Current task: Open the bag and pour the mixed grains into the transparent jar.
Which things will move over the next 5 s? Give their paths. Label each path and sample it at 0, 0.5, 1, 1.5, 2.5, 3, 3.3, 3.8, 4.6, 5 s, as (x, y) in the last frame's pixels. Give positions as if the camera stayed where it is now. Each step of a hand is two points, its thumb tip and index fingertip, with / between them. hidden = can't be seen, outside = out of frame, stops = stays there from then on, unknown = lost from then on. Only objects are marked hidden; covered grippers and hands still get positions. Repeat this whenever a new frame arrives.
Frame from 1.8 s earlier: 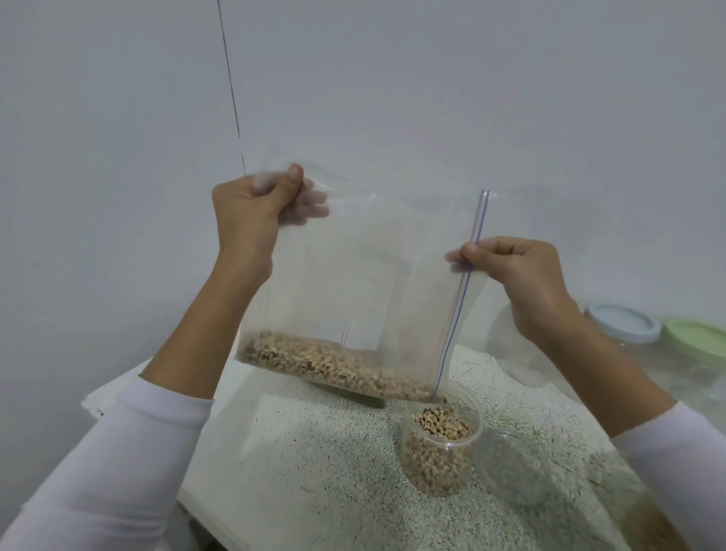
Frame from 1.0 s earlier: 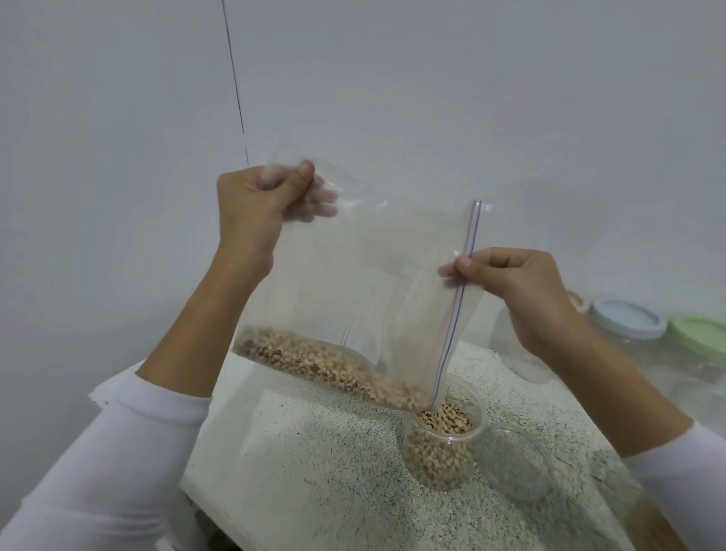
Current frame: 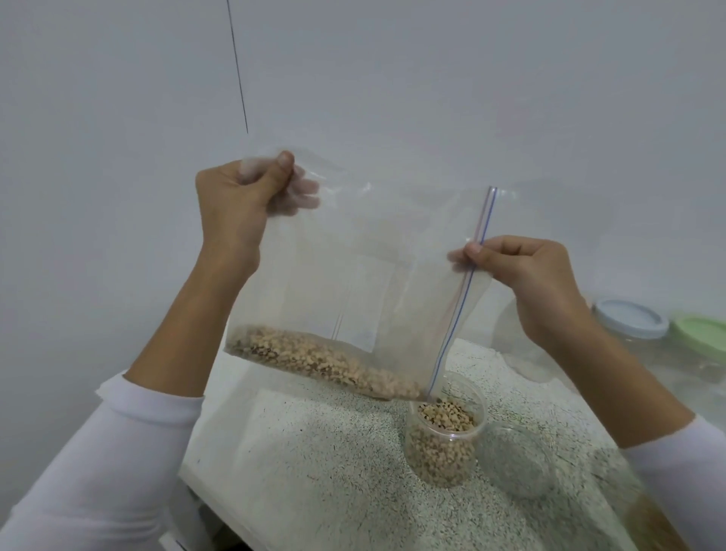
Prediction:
clear zip-top plastic bag: (355, 284) (358, 282) (366, 284) (365, 289) (362, 282) (359, 283) (358, 290) (361, 289) stops
left hand: (292, 154)/(302, 174) (299, 151)/(309, 173) (308, 153)/(317, 175) (308, 154)/(318, 176) (311, 153)/(319, 175) (307, 153)/(318, 175) (309, 152)/(318, 175) (314, 155)/(323, 177) (324, 156)/(332, 176) (325, 152)/(334, 174)
right hand: (461, 247)/(453, 254) (465, 246)/(457, 255) (471, 246)/(463, 258) (471, 247)/(463, 257) (467, 246)/(461, 256) (468, 245)/(462, 255) (466, 247)/(459, 257) (469, 251)/(464, 260) (473, 254)/(467, 262) (478, 253)/(472, 259)

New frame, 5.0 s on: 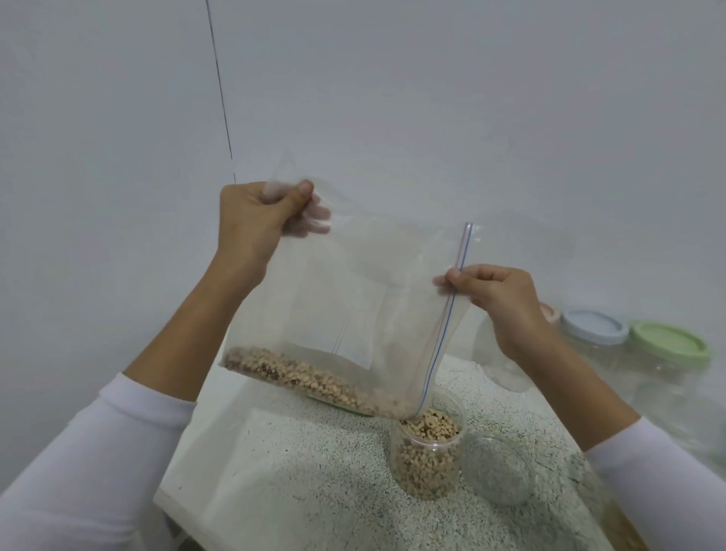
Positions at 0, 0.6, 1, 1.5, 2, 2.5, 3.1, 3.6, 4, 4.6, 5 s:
clear zip-top plastic bag: (347, 304) (350, 302) (355, 298) (355, 301) (353, 299) (353, 299) (351, 297) (352, 304) (351, 301) (353, 296) (359, 295)
left hand: (306, 179)/(315, 198) (309, 179)/(316, 199) (320, 176)/(327, 196) (322, 177)/(330, 197) (323, 173)/(329, 193) (324, 171)/(330, 193) (321, 171)/(327, 193) (327, 177)/(331, 197) (331, 174)/(336, 197) (326, 171)/(332, 194) (337, 171)/(341, 194)

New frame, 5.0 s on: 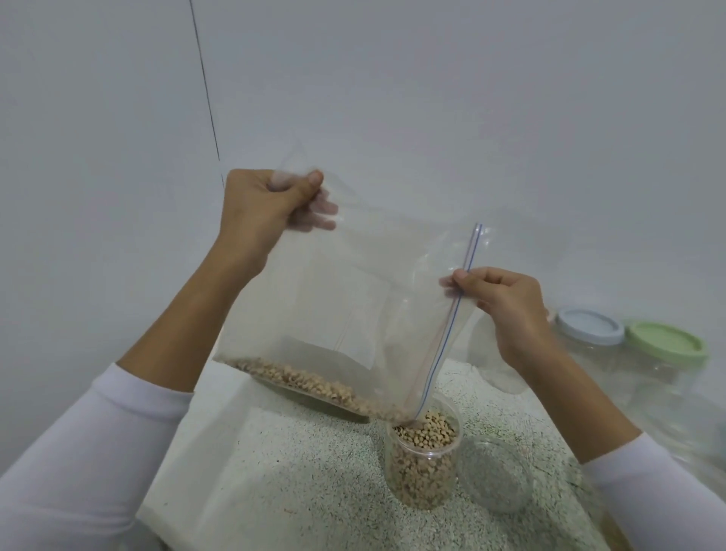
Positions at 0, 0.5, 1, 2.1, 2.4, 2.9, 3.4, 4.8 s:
left hand: (322, 173)/(327, 196) (325, 164)/(330, 188) (327, 163)/(330, 187) (334, 170)/(336, 195) (339, 172)/(341, 196) (347, 166)/(349, 191) (340, 159)/(342, 186) (337, 158)/(337, 185)
right hand: (450, 272)/(444, 281) (450, 269)/(446, 280) (450, 270)/(445, 280) (456, 273)/(450, 284) (452, 276)/(449, 287) (463, 275)/(456, 283) (466, 271)/(460, 281) (458, 270)/(454, 279)

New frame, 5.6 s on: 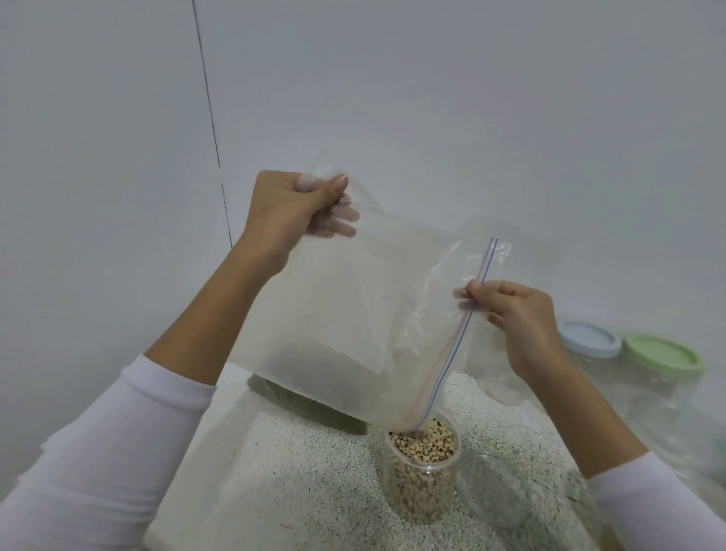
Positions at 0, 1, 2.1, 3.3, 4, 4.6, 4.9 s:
clear zip-top plastic bag: (360, 310) (357, 308) (329, 297) (348, 332) (365, 333) (376, 318) (374, 317)
left hand: (349, 178)/(349, 203) (343, 170)/(344, 194) (274, 169)/(276, 191) (281, 335)/(286, 307) (306, 348)/(275, 355) (277, 359)/(284, 349) (287, 338)/(279, 336)
right hand: (464, 284)/(459, 293) (466, 283)/(459, 290) (432, 254)/(428, 262) (423, 274)/(425, 285) (447, 278)/(447, 286) (468, 268)/(469, 274) (463, 271)/(464, 275)

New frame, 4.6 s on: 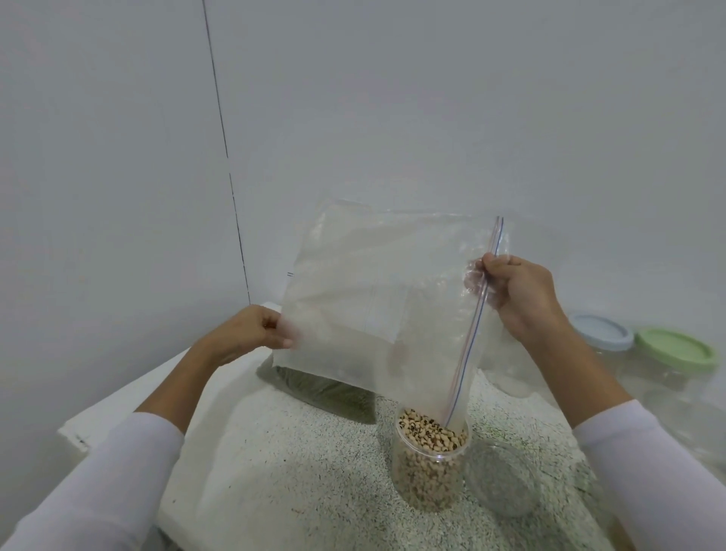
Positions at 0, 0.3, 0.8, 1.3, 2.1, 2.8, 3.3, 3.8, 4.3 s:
clear zip-top plastic bag: (388, 309) (386, 308) (388, 315) (391, 309) (397, 315) (402, 306) (400, 298) (411, 312) (410, 310)
left hand: (289, 349)/(296, 339) (298, 328)/(291, 326) (306, 325)/(294, 322) (294, 322)/(296, 306) (315, 328)/(315, 325) (363, 364)/(365, 354) (361, 355)/(367, 352) (382, 387)/(377, 334) (383, 384)/(375, 334)
right hand: (481, 259)/(483, 265) (476, 262)/(478, 266) (473, 269)/(476, 275) (494, 276)/(495, 279) (491, 284)/(492, 288) (500, 286)/(499, 287) (509, 282)/(507, 283) (507, 289)/(506, 290) (505, 292)/(502, 291)

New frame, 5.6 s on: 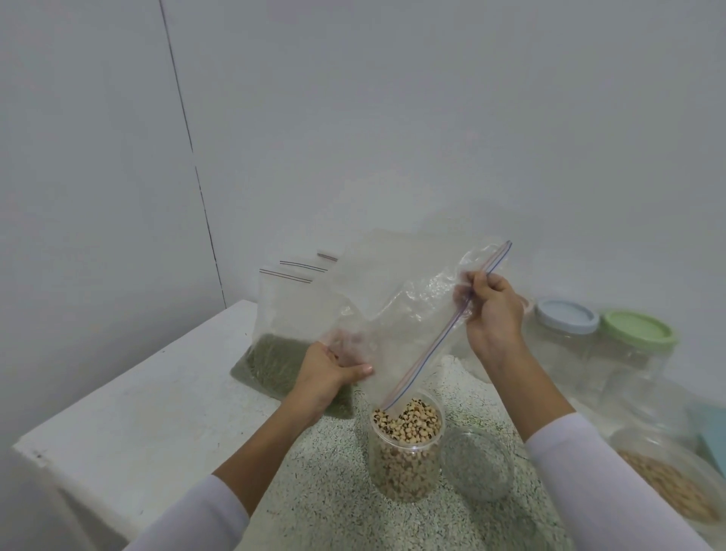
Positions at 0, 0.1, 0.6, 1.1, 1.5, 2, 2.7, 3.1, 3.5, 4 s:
clear zip-top plastic bag: (391, 309) (393, 310) (394, 279) (400, 280) (536, 284) outside outside outside outside outside
rectangular container with teal lid: (711, 432) (711, 432) (711, 432) (711, 432) (711, 432) (711, 432) (711, 432) (711, 432) (711, 432) outside
left hand: (375, 377)/(363, 349) (376, 373)/(361, 348) (328, 314)/(305, 268) (304, 227)/(307, 221) (423, 191)/(429, 211) outside (711, 532)/(670, 521) outside outside outside
right hand: (475, 275)/(473, 275) (477, 275)/(476, 275) (488, 259)/(531, 245) (537, 212)/(541, 195) outside outside outside outside outside outside

